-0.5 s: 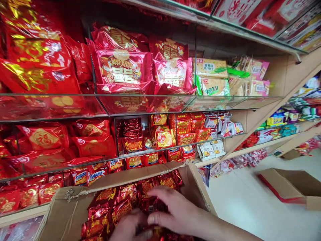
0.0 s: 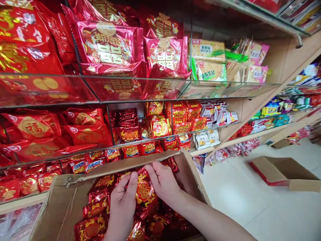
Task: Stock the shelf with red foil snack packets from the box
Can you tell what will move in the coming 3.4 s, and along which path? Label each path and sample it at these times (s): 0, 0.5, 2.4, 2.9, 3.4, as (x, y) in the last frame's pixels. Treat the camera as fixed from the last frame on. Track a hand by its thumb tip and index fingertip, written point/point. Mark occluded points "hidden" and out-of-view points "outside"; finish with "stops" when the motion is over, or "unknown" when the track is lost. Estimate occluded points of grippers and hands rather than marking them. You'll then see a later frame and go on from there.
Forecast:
bunch of red foil snack packets: (143, 188) (129, 187) hidden (140, 181) (145, 183)
left hand: (138, 174)/(140, 171) (119, 176)/(124, 176) unknown
right hand: (148, 167)/(150, 176) (132, 198)/(137, 189) (150, 220)/(151, 219) (148, 168)/(147, 172) (157, 163)/(154, 176)

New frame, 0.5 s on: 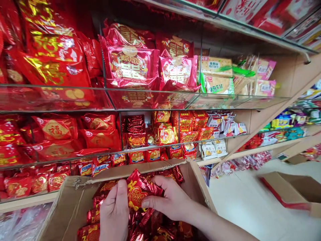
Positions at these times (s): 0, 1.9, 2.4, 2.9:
bunch of red foil snack packets: (137, 193) hidden (147, 187) (151, 190)
right hand: (140, 204)/(144, 196) (153, 231)/(154, 230) (155, 174)/(154, 179) (165, 170)/(160, 184)

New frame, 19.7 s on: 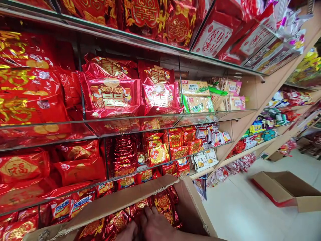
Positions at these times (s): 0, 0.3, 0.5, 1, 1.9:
bunch of red foil snack packets: hidden hidden (141, 216) (135, 229) (143, 232)
right hand: (143, 233)/(139, 220) outside/(139, 220) (145, 226)/(139, 217) (143, 206)/(142, 222) (157, 203)/(152, 218)

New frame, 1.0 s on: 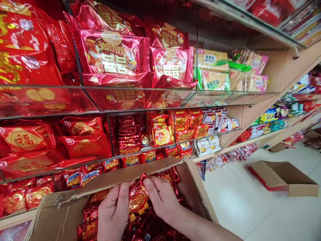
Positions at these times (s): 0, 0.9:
bunch of red foil snack packets: (138, 198) (145, 201)
right hand: (146, 180)/(145, 194) (160, 179)/(154, 191)

